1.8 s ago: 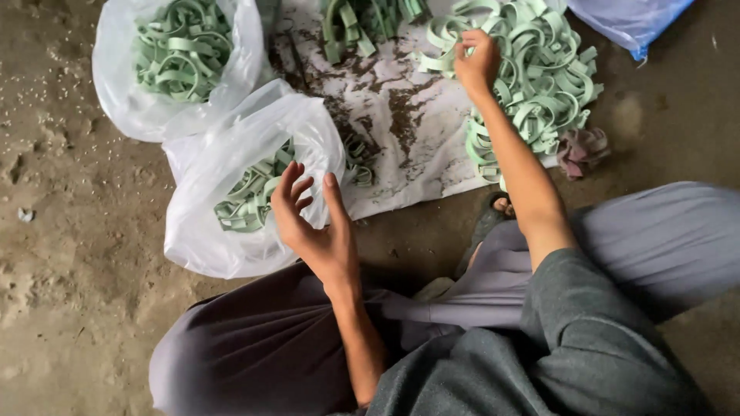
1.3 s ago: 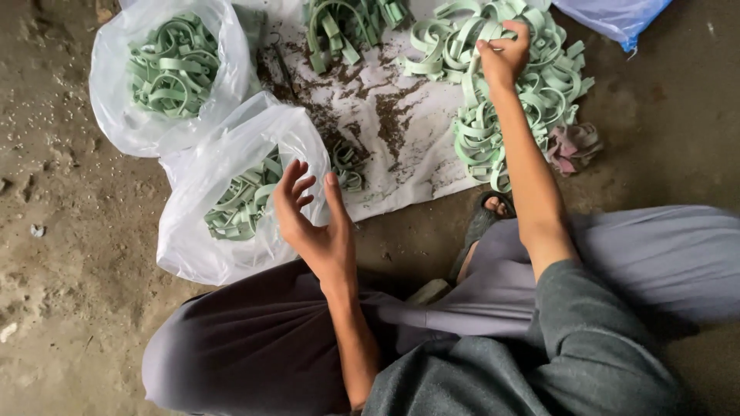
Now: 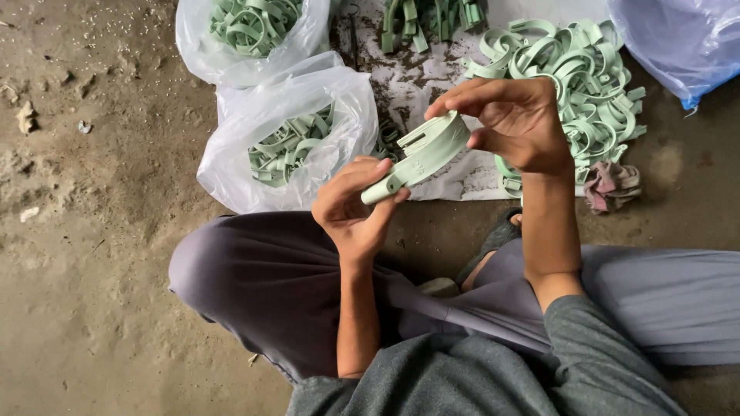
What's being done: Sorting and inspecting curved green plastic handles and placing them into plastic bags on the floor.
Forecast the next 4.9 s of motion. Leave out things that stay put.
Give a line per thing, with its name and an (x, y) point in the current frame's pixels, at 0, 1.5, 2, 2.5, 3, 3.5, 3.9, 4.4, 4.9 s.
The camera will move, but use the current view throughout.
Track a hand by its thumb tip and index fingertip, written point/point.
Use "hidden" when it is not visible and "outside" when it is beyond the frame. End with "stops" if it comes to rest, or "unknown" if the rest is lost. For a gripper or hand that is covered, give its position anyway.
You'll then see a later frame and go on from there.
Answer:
curved green plastic handle: hidden hidden hidden hidden (551, 72) (492, 53) (449, 138) (451, 152) (309, 162)
left hand: (405, 188)/(388, 167) (409, 152)/(396, 131) (422, 152)/(414, 152) (439, 200)/(445, 208) (456, 226)/(455, 221) (477, 175)/(446, 128) (448, 203)/(451, 195) (443, 217)/(444, 203) (436, 184)/(421, 168)
right hand: (465, 142)/(451, 107) (359, 164)/(345, 165) (381, 138)/(368, 129) (577, 66)/(558, 62) (548, 84)/(564, 77) (495, 44)/(495, 51) (463, 123)/(472, 136) (468, 142)/(467, 154) (347, 171)/(336, 176)

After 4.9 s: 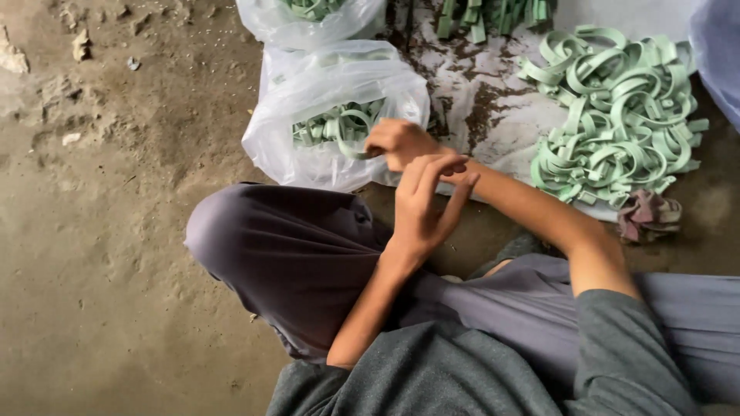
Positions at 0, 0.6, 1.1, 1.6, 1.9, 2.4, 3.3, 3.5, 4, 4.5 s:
curved green plastic handle: hidden hidden (585, 67) (603, 33) (533, 76) (484, 136) (484, 144) (487, 151) (367, 112) (344, 102)
left hand: (476, 175)/(465, 155) (462, 166)/(453, 151) (498, 175)/(468, 199) (501, 169)/(501, 170) (494, 166)/(466, 113) (477, 201)/(469, 185) (458, 208)/(464, 179) (471, 218)/(469, 194) (497, 185)/(483, 151) (480, 171)/(468, 145)
right hand: (382, 149)/(371, 152) (359, 132)/(354, 129) (574, 79)/(594, 65) (588, 52)/(588, 53) (538, 84)/(550, 94) (490, 150)/(500, 153) (497, 104)/(487, 86) (498, 108)/(478, 93) (397, 107)/(381, 92) (355, 104)/(358, 98)

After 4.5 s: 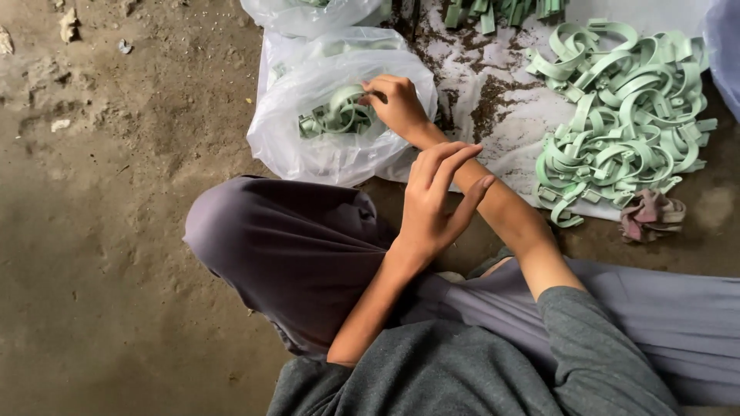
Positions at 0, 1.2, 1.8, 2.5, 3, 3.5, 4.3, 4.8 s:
clear plastic bag of green handles: (338, 110) (346, 83) (332, 92) (330, 95) (328, 95) (348, 118) stops
curved green plastic handle: hidden hidden hidden hidden hidden hidden (608, 131) (728, 97)
left hand: (488, 176)/(477, 149) (301, 122)/(302, 93) (215, 80)/(236, 40) (255, 118)/(253, 22) (245, 128)/(246, 43) (404, 227)/(401, 198) (480, 275)/(477, 240) (639, 204)/(657, 126)

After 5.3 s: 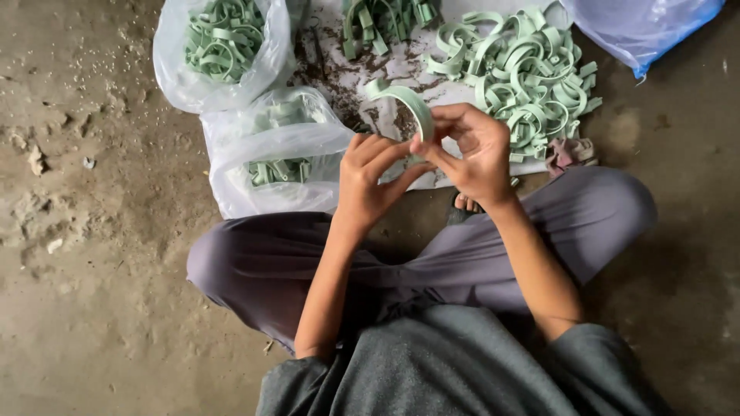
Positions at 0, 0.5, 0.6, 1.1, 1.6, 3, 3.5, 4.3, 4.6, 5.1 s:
curved green plastic handle: (410, 102) (412, 151) (416, 156) (419, 170) (381, 86) hidden hidden hidden hidden hidden
curved green plastic handle: hidden hidden hidden hidden hidden hidden (493, 95) (312, 81) (278, 140) (310, 142)
left hand: (428, 167)/(416, 145) (408, 197)/(399, 171) (415, 207)/(404, 183) (415, 224)/(406, 200) (350, 157)/(332, 138) (380, 161)/(369, 158) (383, 162)/(373, 157) (334, 166)/(299, 131) (311, 197)/(295, 188) (330, 193)/(315, 184)
right hand: (408, 153)/(420, 113) (426, 119)/(409, 112) (424, 122)/(403, 116) (415, 139)/(404, 127) (404, 109)/(411, 100) (487, 110)/(498, 97) (493, 100)/(495, 95) (327, 97)/(330, 52) (309, 168)/(298, 131) (334, 185)/(333, 132)

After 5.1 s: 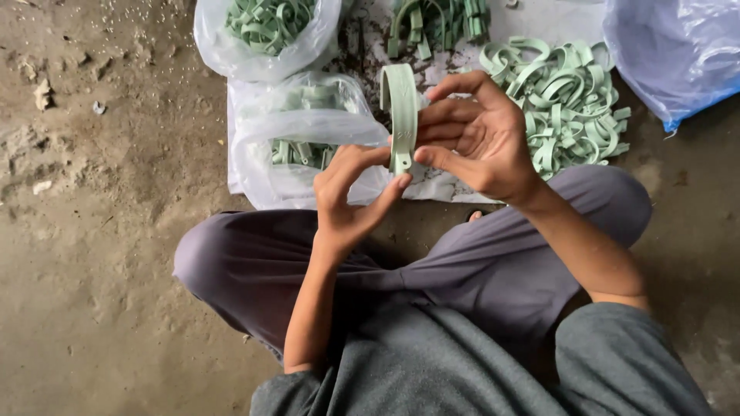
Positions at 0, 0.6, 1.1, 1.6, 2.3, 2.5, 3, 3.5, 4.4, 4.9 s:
clear plastic bag of green handles: (306, 144) (306, 144) (306, 144) (306, 144) (306, 144) (306, 144) (311, 146) (329, 126) (341, 151) (296, 143)
curved green plastic handle: (402, 110) (406, 102) (277, 5) (250, 3) (302, 160) hidden hidden hidden hidden hidden
left hand: (407, 170)/(394, 157) (411, 153)/(399, 133) (367, 118)/(373, 115) (355, 112)/(362, 110) (465, 189)/(457, 184) (459, 190)/(445, 186) (449, 192)/(435, 183) (389, 186)/(369, 133) (385, 173)/(372, 161) (275, 148)/(240, 117)
right hand: (416, 161)/(433, 102) (404, 131)/(424, 77) (321, 15)/(304, 25) (278, 9)/(270, 12) (343, 151)/(328, 156) (331, 133)/(323, 134) (366, 115)/(342, 109) (403, 80)/(393, 59) (506, 149)/(520, 148) (512, 151)/(514, 147)

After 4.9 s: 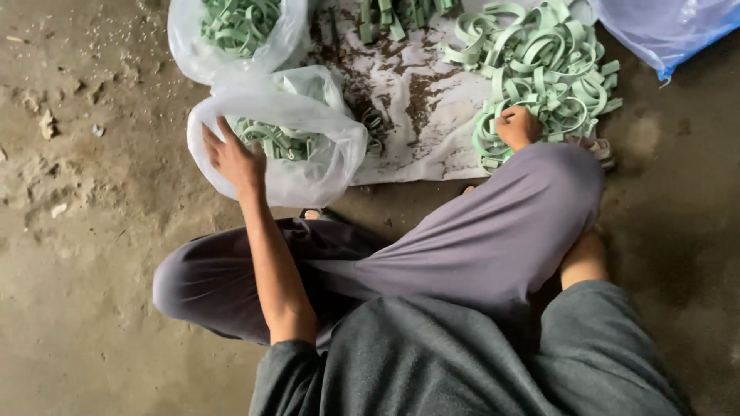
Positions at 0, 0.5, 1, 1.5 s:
curved green plastic handle: (498, 98) (534, 97) (547, 23) (420, 56)
left hand: (260, 146)/(223, 120) (335, 167)/(326, 149) (427, 128)/(424, 94) (420, 114)/(417, 95)
right hand: (498, 121)/(500, 117) (539, 102)/(539, 99) (550, 41)/(556, 31) (423, 88)/(422, 83)

